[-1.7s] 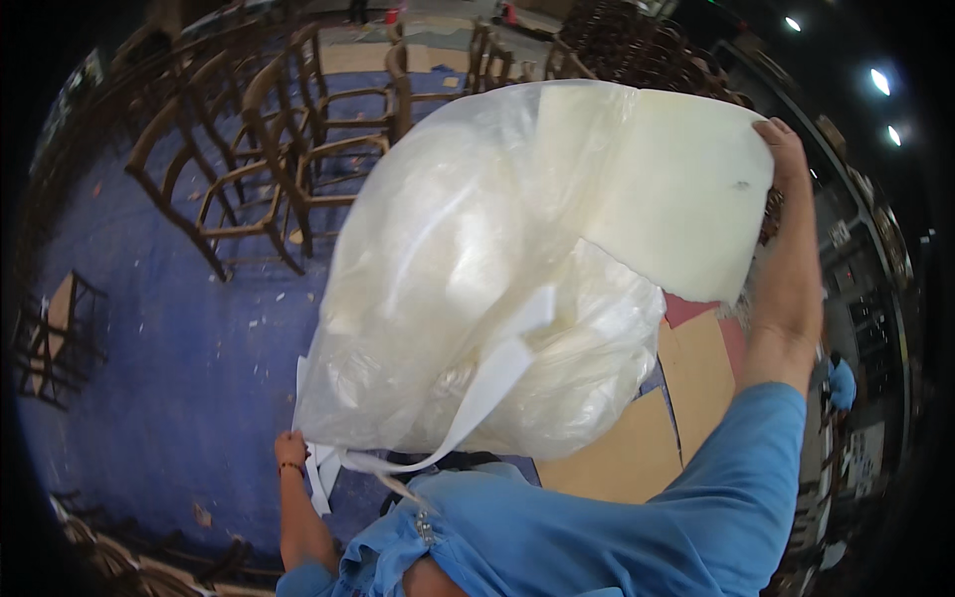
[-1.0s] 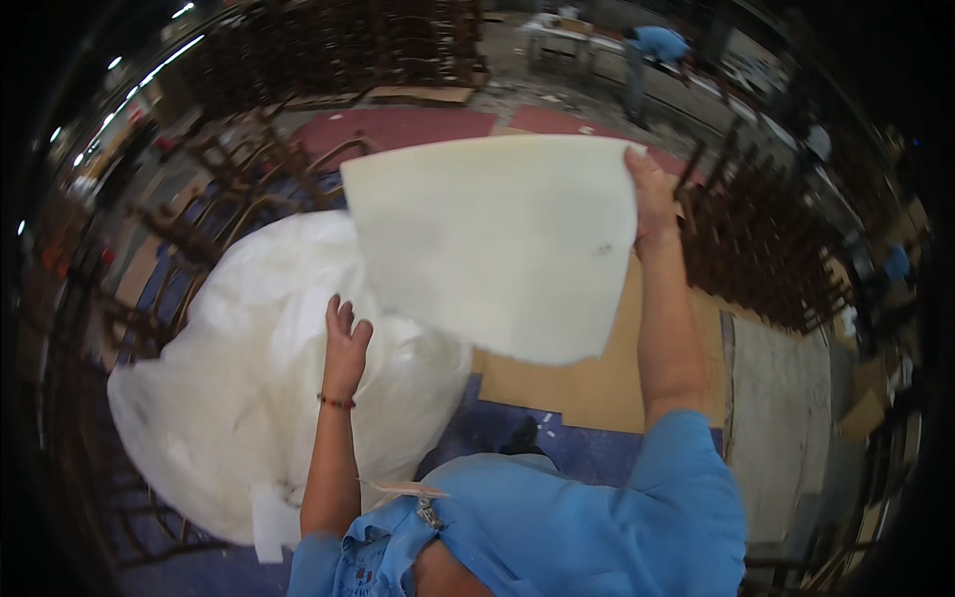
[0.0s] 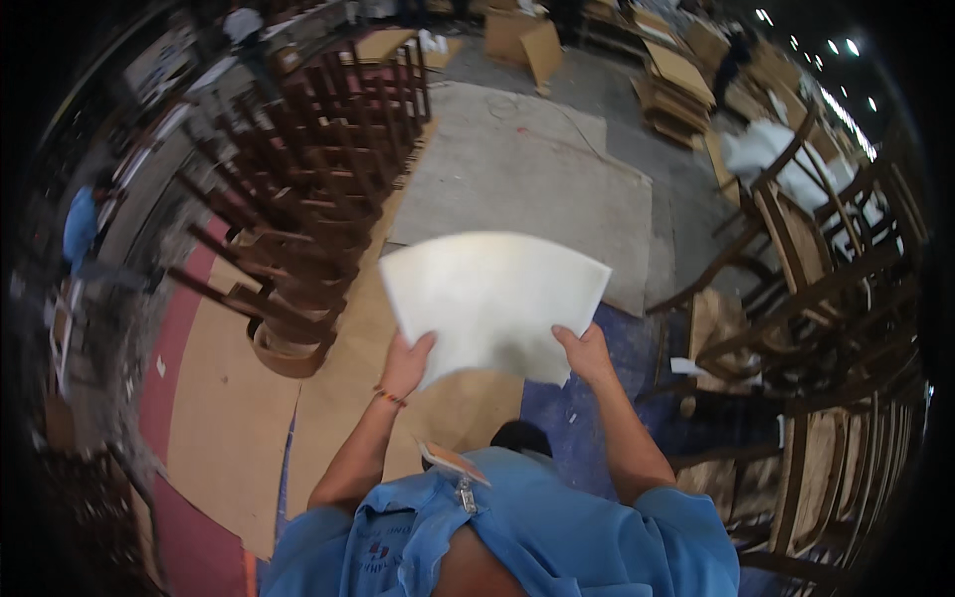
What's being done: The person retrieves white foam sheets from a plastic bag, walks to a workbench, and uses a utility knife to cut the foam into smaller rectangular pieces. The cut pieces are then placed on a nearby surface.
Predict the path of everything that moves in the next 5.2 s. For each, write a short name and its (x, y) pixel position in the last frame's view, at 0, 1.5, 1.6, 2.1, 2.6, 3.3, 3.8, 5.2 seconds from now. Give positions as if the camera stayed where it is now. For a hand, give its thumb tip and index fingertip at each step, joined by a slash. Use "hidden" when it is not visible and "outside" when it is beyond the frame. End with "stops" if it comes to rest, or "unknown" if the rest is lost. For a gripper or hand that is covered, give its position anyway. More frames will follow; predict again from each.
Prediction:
white foam sheet: (495, 306) (622, 75) (621, 68) (615, 50) (601, 36) (580, 26) (538, 23) (593, 53)
left hand: (435, 340)/(431, 320) (615, 68)/(614, 73) (614, 61)/(613, 67) (606, 42)/(608, 48) (594, 33)/(593, 37) (578, 25)/(574, 26) (541, 22)/(537, 24) (601, 47)/(605, 53)
right hand: (551, 332)/(548, 322) (629, 76)/(626, 81) (627, 69)/(624, 74) (621, 50)/(620, 53) (608, 35)/(605, 39) (588, 27)/(582, 28) (568, 10)/(565, 12) (501, 3)/(496, 2)

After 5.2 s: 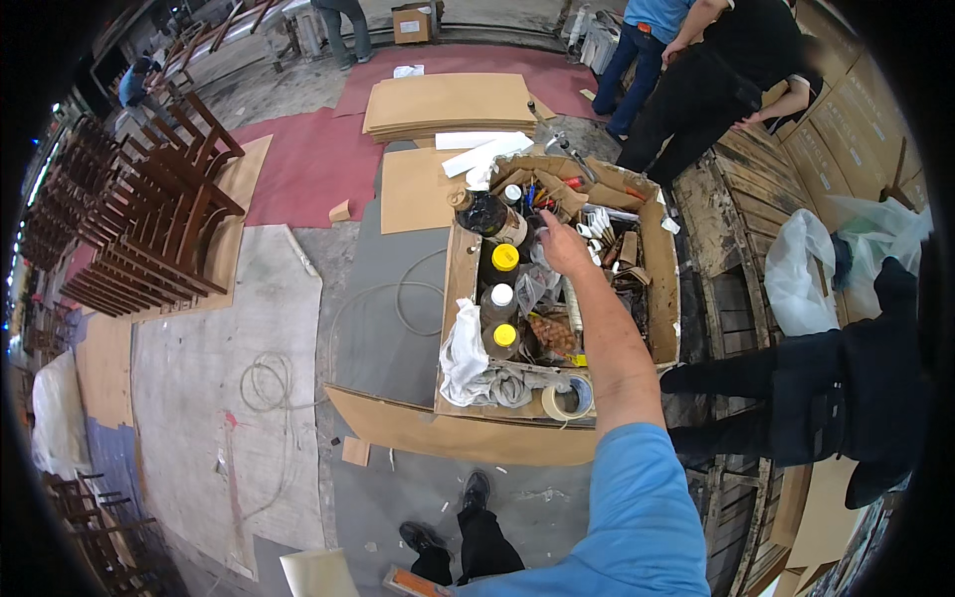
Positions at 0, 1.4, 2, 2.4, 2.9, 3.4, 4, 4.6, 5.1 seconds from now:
white foam sheet: (318, 576) (315, 582) (319, 596) outside (320, 588) (313, 584) (322, 594) (292, 570) (224, 502)
left hand: outside outside/(289, 596) outside outside outside outside outside/(301, 596) (279, 578)/(272, 569) (216, 514)/(213, 504)
right hand: (547, 231)/(547, 214) (538, 234)/(539, 220) (529, 210)/(542, 212) (547, 200)/(550, 195) (532, 246)/(528, 234) (537, 261)/(531, 251) (672, 252)/(664, 244) (482, 528)/(472, 525) (435, 491)/(435, 489)

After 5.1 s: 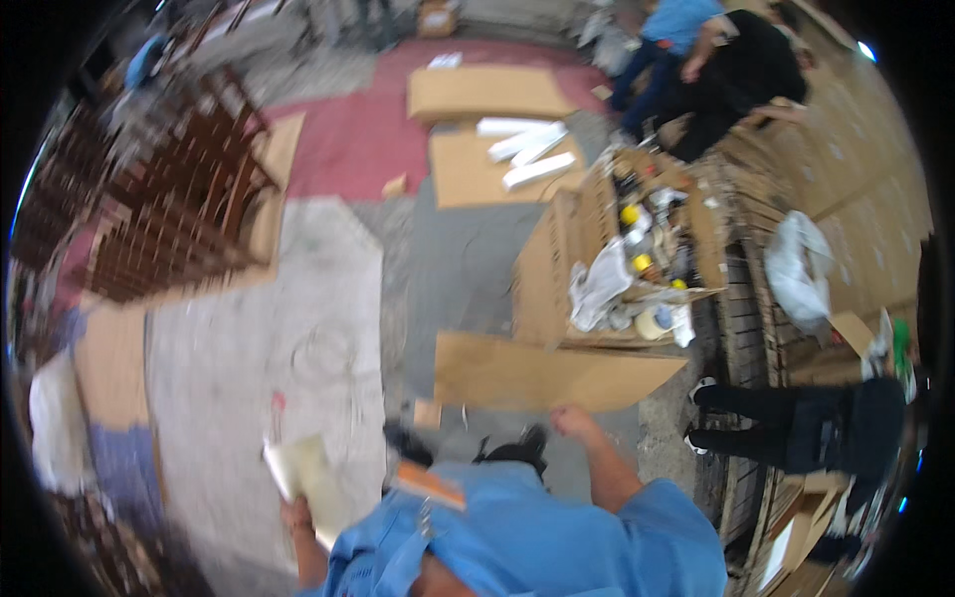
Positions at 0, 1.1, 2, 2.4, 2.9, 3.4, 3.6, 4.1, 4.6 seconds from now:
white foam sheet: (309, 482) hidden (450, 165) (434, 175) (445, 176) (464, 163) (454, 155) (468, 152) (468, 158)
left hand: (303, 497)/(293, 487) (335, 179)/(335, 170) (465, 163)/(470, 159) (427, 162)/(423, 155) (443, 160)/(442, 157) (466, 149)/(466, 150) (458, 143)/(458, 144) (472, 141)/(471, 141) (470, 144)/(470, 145)
right hand: (551, 418)/(549, 418) (447, 333)/(446, 335) (383, 408)/(381, 404) (353, 404)/(353, 401) (619, 266)/(619, 271) (632, 209)/(626, 212) (635, 205)/(630, 204) (634, 208)/(634, 205) (621, 205)/(619, 197)

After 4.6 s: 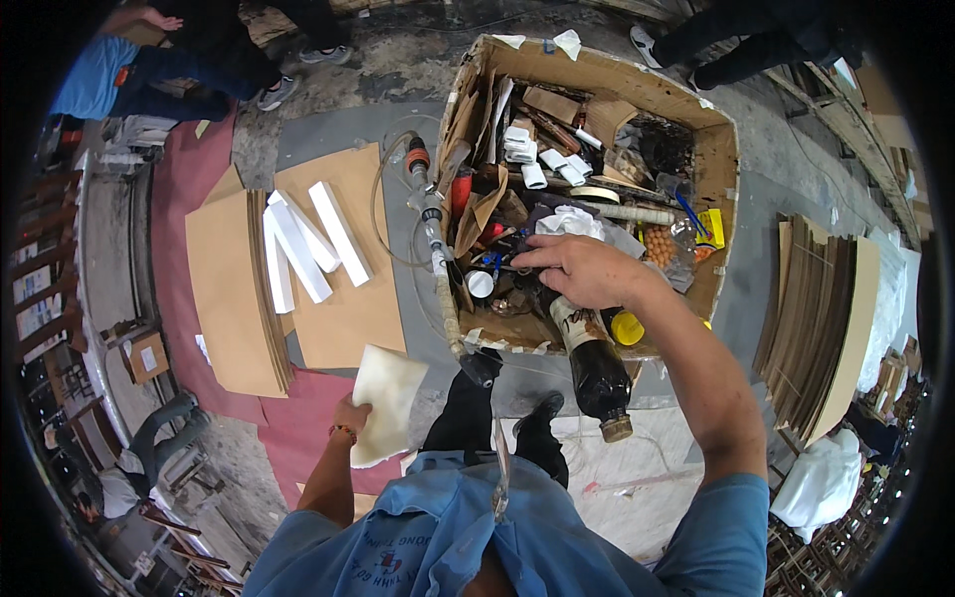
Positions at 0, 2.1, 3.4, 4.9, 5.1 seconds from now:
white foam sheet: (386, 403) (380, 397) (408, 379) (571, 473) (625, 474)
left hand: (369, 406)/(363, 397) (365, 398)/(359, 390) (386, 376)/(383, 365) (566, 470)/(566, 457) (623, 473)/(626, 459)
right hand: (547, 278)/(517, 264) (513, 239)/(480, 195) (643, 452)/(639, 442) (582, 532)/(578, 528) (552, 535)/(550, 531)

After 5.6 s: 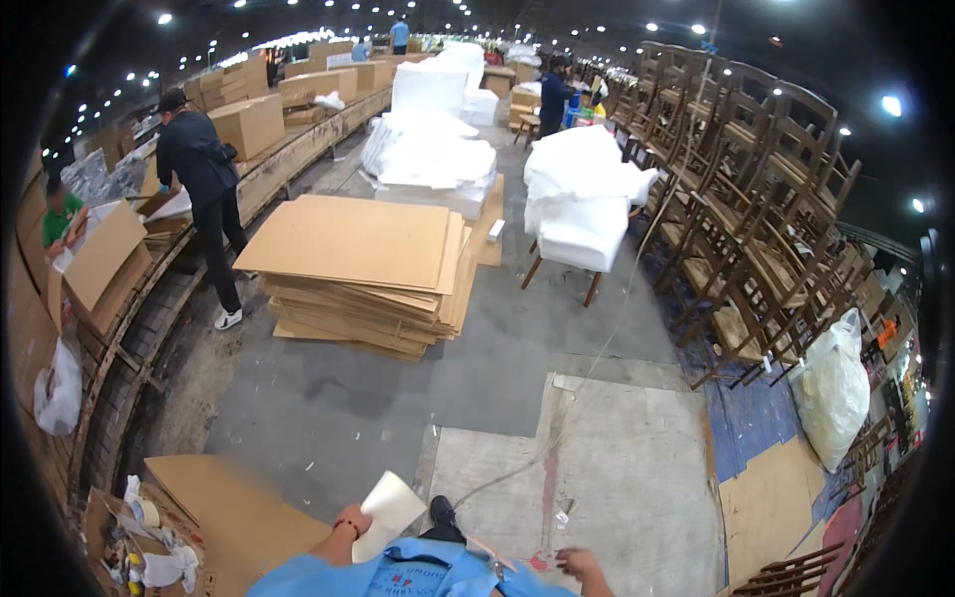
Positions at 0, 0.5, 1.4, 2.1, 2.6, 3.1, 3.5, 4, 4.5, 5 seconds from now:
white foam sheet: (386, 512) (413, 395) (480, 244) (473, 209) (477, 176) (484, 173) (454, 176) (453, 219) (510, 349) (429, 312)
left hand: (370, 514)/(365, 507) (397, 402)/(393, 397) (471, 248)/(464, 250) (465, 212)/(460, 215) (470, 183)/(466, 184) (476, 178)/(470, 180) (456, 178)/(449, 180) (461, 223)/(450, 231) (532, 348)/(524, 363) (444, 321)/(434, 330)
right hand: (560, 555)/(558, 553) (575, 483)/(571, 483) (550, 307)/(547, 309) (527, 241)/(525, 246) (483, 177)/(469, 175) (489, 176)/(474, 169) (496, 202)/(488, 204) (474, 219)/(470, 226) (470, 282)/(467, 288) (495, 257)/(490, 262)

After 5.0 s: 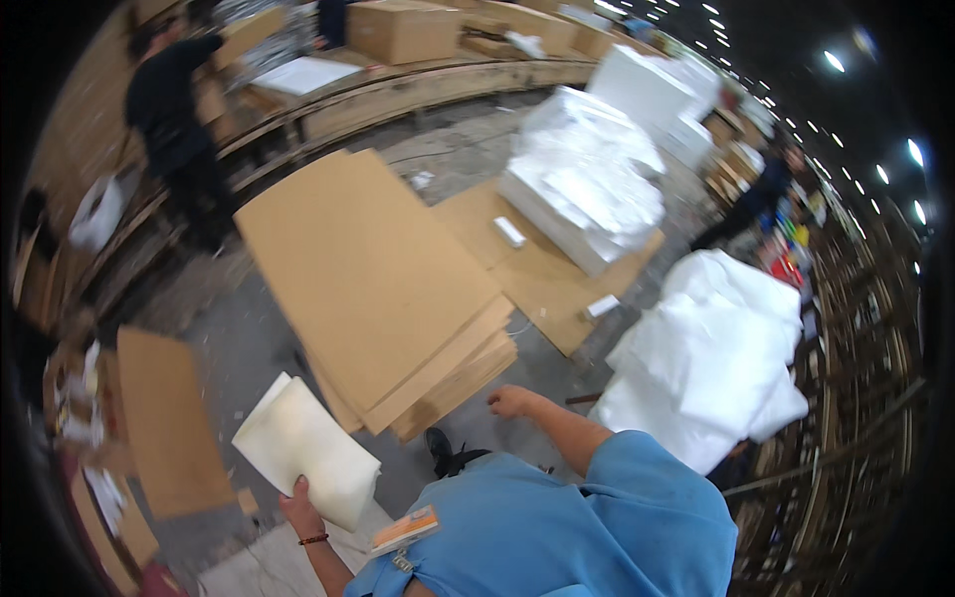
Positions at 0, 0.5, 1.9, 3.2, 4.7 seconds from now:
white foam sheet: (309, 451) (423, 318) (490, 196) (686, 168) (719, 152)
scissors: hidden hidden hidden (738, 195) (742, 172)
left hand: (304, 480)/(298, 473) (400, 326)/(399, 320) (487, 194)/(476, 192) (683, 163)/(679, 162) (717, 146)/(716, 147)
right hand: (490, 412)/(487, 406) (555, 425)/(552, 422) (723, 204)/(721, 206) (742, 194)/(739, 194) (742, 172)/(740, 171)

